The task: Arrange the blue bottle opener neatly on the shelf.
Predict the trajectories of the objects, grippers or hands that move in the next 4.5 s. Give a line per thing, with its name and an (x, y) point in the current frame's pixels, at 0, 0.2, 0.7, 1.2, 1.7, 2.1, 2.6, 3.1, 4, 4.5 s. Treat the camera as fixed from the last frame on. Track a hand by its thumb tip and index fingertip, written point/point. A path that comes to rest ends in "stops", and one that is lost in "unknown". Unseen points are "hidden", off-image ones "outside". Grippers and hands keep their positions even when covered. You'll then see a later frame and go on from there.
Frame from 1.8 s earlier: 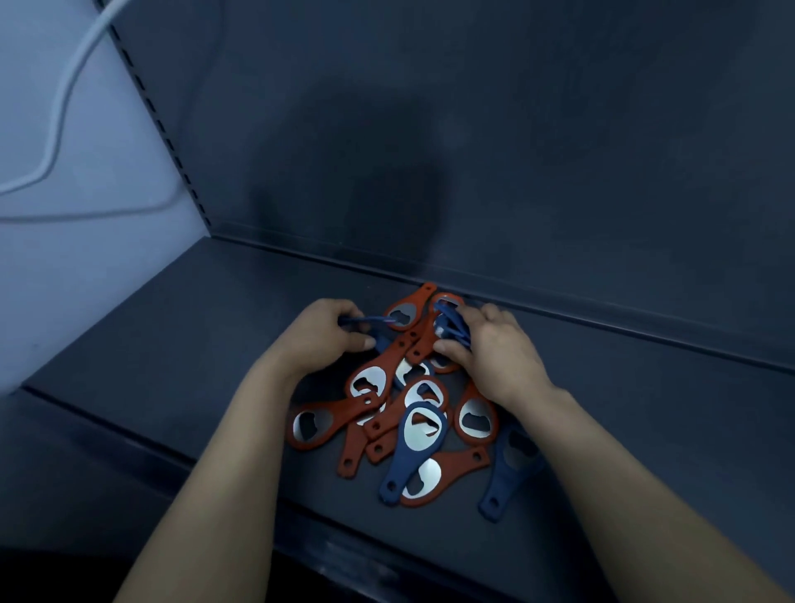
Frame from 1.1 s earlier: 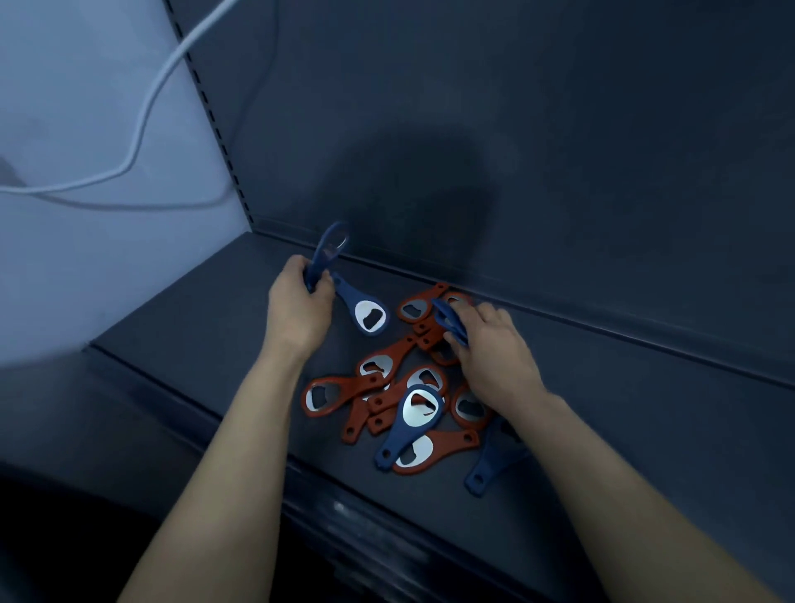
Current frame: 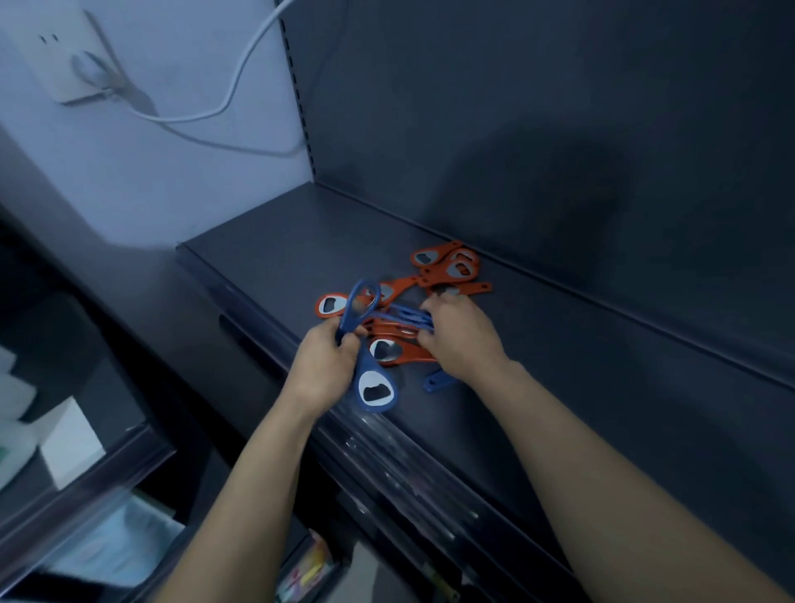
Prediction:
bunch of blue bottle openers: (365, 348) (407, 347) (391, 377) (401, 359) (435, 348) (465, 338) (456, 347) (542, 363) outside (794, 445)
small bunch of blue bottle openers: (407, 318) (474, 288) (556, 325) (551, 339) (588, 351) (545, 335) (539, 318) (623, 368) outside outside
blue bottle opener: (440, 379) (440, 379) (496, 356) (509, 339) (525, 340) (517, 330) hidden hidden hidden hidden
left hand: (348, 332)/(366, 332) (403, 319)/(402, 330) (492, 361)/(467, 333) (489, 349)/(478, 340) (497, 334)/(495, 333) (466, 297)/(461, 313) (484, 313)/(483, 313) (598, 331)/(587, 345) outside outside
right hand: (417, 325)/(424, 310) (484, 311)/(491, 296) (561, 350)/(567, 326) (554, 363)/(563, 336) (584, 379)/(591, 351) (525, 348)/(558, 342) (538, 337)/(550, 340) (602, 366)/(608, 369) outside outside

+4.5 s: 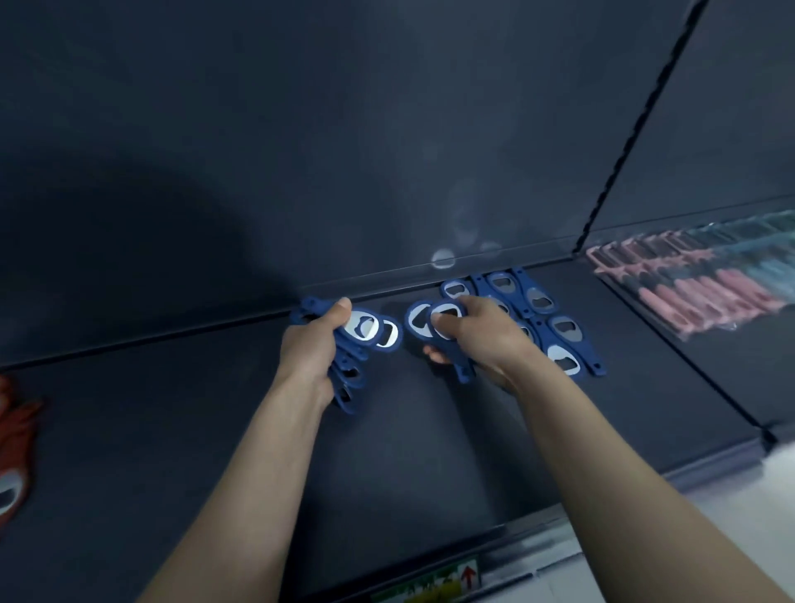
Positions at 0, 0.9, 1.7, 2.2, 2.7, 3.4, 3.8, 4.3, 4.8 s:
bunch of blue bottle openers: (345, 348) (347, 350) (365, 375) (399, 323) (388, 327) (427, 314) (429, 310) (432, 309) (444, 333)
blue bottle opener: hidden hidden (426, 335) (420, 330) (404, 341) (440, 320) (447, 312) (451, 309) (449, 299)
blue bottle opener: hidden hidden (450, 314) (477, 374) (457, 389) (472, 380) (473, 375) stops
left hand: (350, 300)/(351, 316) (366, 307)/(363, 323) (386, 341)/(393, 350) (408, 339)/(403, 304) (408, 341)/(374, 343) (445, 333)/(439, 295) (448, 324)/(430, 287) (453, 323)/(437, 287) (461, 353)/(440, 341)
right hand: (433, 316)/(433, 321) (419, 322)/(428, 328) (445, 309)/(450, 304) (464, 344)/(465, 339) (451, 347)/(463, 348) (462, 364)/(473, 343) (466, 360)/(476, 338) (487, 335)/(489, 331) (519, 320)/(510, 317)

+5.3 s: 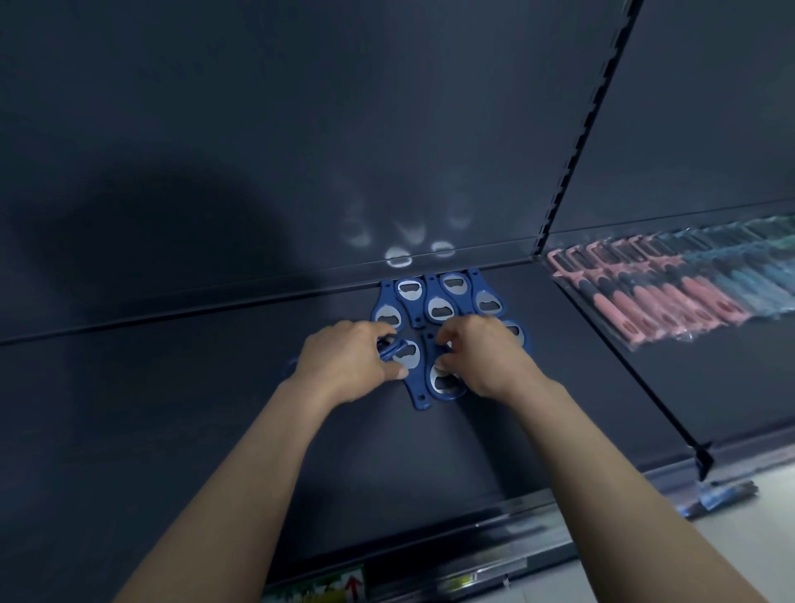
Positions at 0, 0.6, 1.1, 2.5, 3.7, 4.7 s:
bunch of blue bottle openers: (388, 348) (344, 334) (295, 338) (273, 368) (293, 365) (291, 424)
blue bottle opener: (411, 369) (387, 373) stops
blue bottle opener: hidden hidden (334, 347) (360, 314) (356, 308) (356, 308)
left hand: (411, 366)/(397, 323) (365, 355)/(345, 339) (322, 318)/(303, 337) (299, 369)/(298, 351) (322, 329)/(326, 339) (281, 367)/(292, 376)
right hand: (436, 357)/(438, 335) (347, 342)/(334, 324) (357, 325)/(352, 321) (367, 332)/(367, 323) (328, 325)/(319, 322) (356, 396)/(342, 366)

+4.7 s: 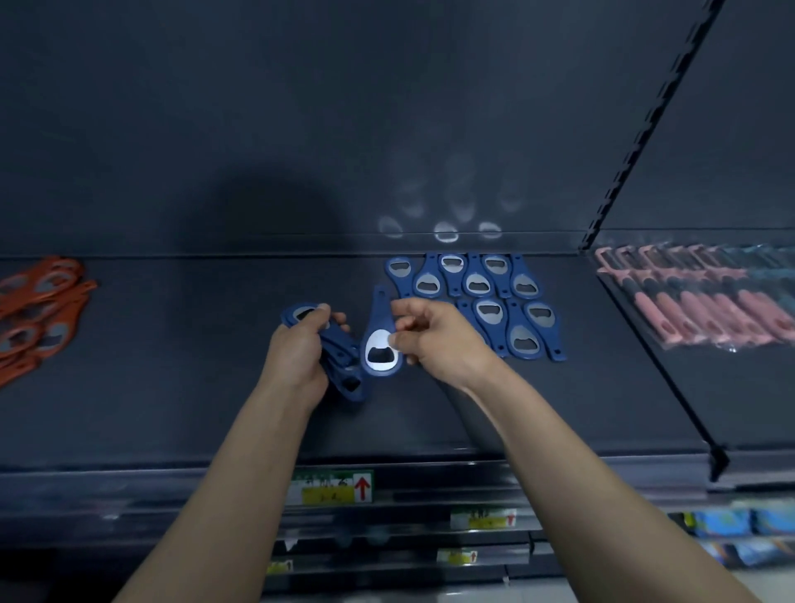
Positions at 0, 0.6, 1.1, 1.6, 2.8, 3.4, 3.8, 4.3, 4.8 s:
bunch of blue bottle openers: (330, 352) (329, 344) (305, 336) (311, 336) (337, 336) (314, 324) (304, 321) (284, 313) (278, 319)
blue bottle opener: (380, 338) (387, 349) (354, 353) (380, 332) hidden hidden hidden (389, 330) (389, 330)
blue bottle opener: hidden hidden hidden hidden (348, 291) (359, 296) (360, 293) (326, 298) (346, 283)
left hand: (329, 304)/(337, 311) (338, 298)/(338, 301) (317, 290)/(316, 291) (321, 292)/(320, 292) (355, 283)/(359, 293) (324, 292)/(329, 290) (318, 286)/(324, 286) (290, 278)/(296, 280) (287, 284)/(290, 286)
right hand: (388, 338)/(380, 312) (412, 357)/(397, 342) (364, 355)/(379, 352) (383, 345)/(405, 341) (359, 318)/(368, 305) (364, 312)/(379, 302) (373, 311)/(385, 308) (330, 301)/(349, 301) (336, 295)/(350, 295)

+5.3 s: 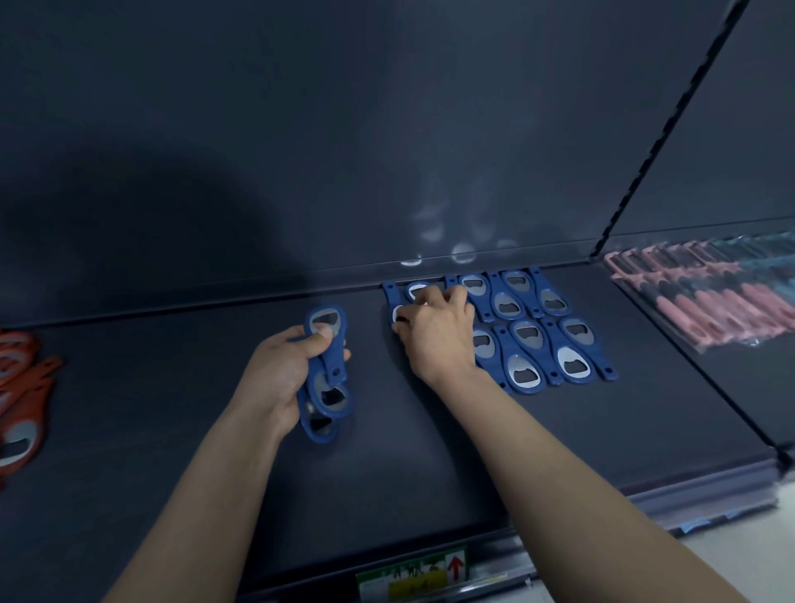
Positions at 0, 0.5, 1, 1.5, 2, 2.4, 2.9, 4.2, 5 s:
bunch of blue bottle openers: (324, 374) (361, 407) (354, 422) (362, 417) (370, 413) hidden hidden hidden hidden
blue bottle opener: hidden (384, 346) (420, 377) (421, 366) hidden hidden hidden (428, 371) (428, 371)
blue bottle opener: hidden hidden hidden hidden hidden (380, 380) (403, 348) (451, 321) (431, 335)
blue bottle opener: hidden hidden hidden hidden hidden (349, 394) (339, 355) (367, 316) (372, 313)
left hand: (332, 326)/(338, 331) (386, 332)/(394, 340) (363, 341)/(378, 353) (367, 334)/(380, 350) (366, 331)/(382, 352) (337, 329)/(342, 336) (320, 353)/(328, 316) (350, 314)/(352, 330) (360, 308)/(367, 302)
right hand: (397, 315)/(400, 317) (393, 327)/(396, 312) (430, 350)/(440, 342) (405, 385)/(419, 358) (397, 370)/(400, 347) (385, 371)/(386, 367) (412, 334)/(413, 331) (459, 306)/(461, 307) (440, 321)/(441, 320)

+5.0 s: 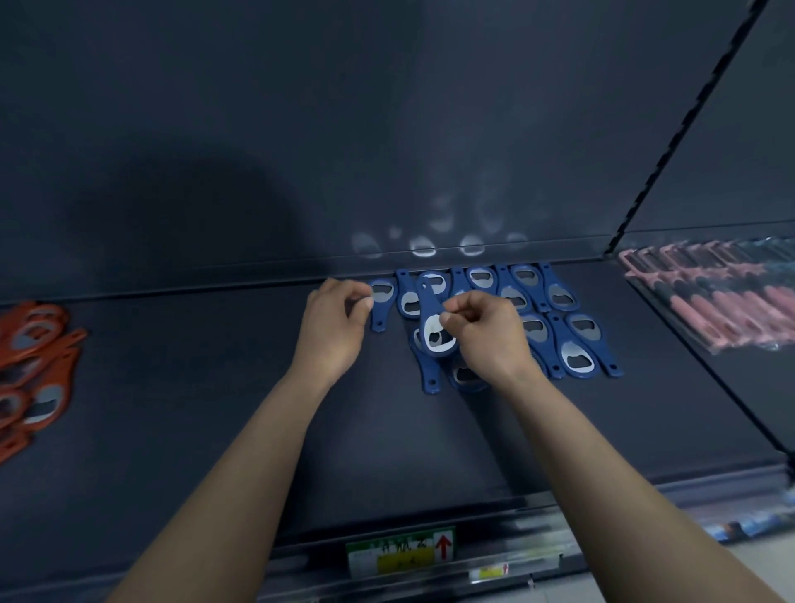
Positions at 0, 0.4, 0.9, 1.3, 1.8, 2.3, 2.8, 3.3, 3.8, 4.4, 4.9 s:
blue bottle opener: (434, 323) (389, 322) (380, 355) (366, 360) (383, 376) (399, 381) (404, 362) stops
left hand: (365, 294)/(373, 288) (342, 274)/(368, 309) (367, 340)/(357, 339) (355, 357)/(340, 346) (367, 347)/(353, 334) (403, 379)/(393, 347) (397, 345)/(390, 316) (372, 310)/(387, 289) (381, 305)/(393, 292) (450, 316)/(453, 302) (520, 354)/(526, 340)
right hand: (444, 310)/(444, 308) (405, 319)/(405, 321) (408, 331)/(406, 329) (460, 320)/(449, 320) (458, 330)/(448, 331) (481, 323)/(469, 323) (495, 319)/(483, 314) (549, 290)/(547, 276) (555, 287)/(551, 278) (587, 297)/(583, 288) (602, 337)/(618, 352)

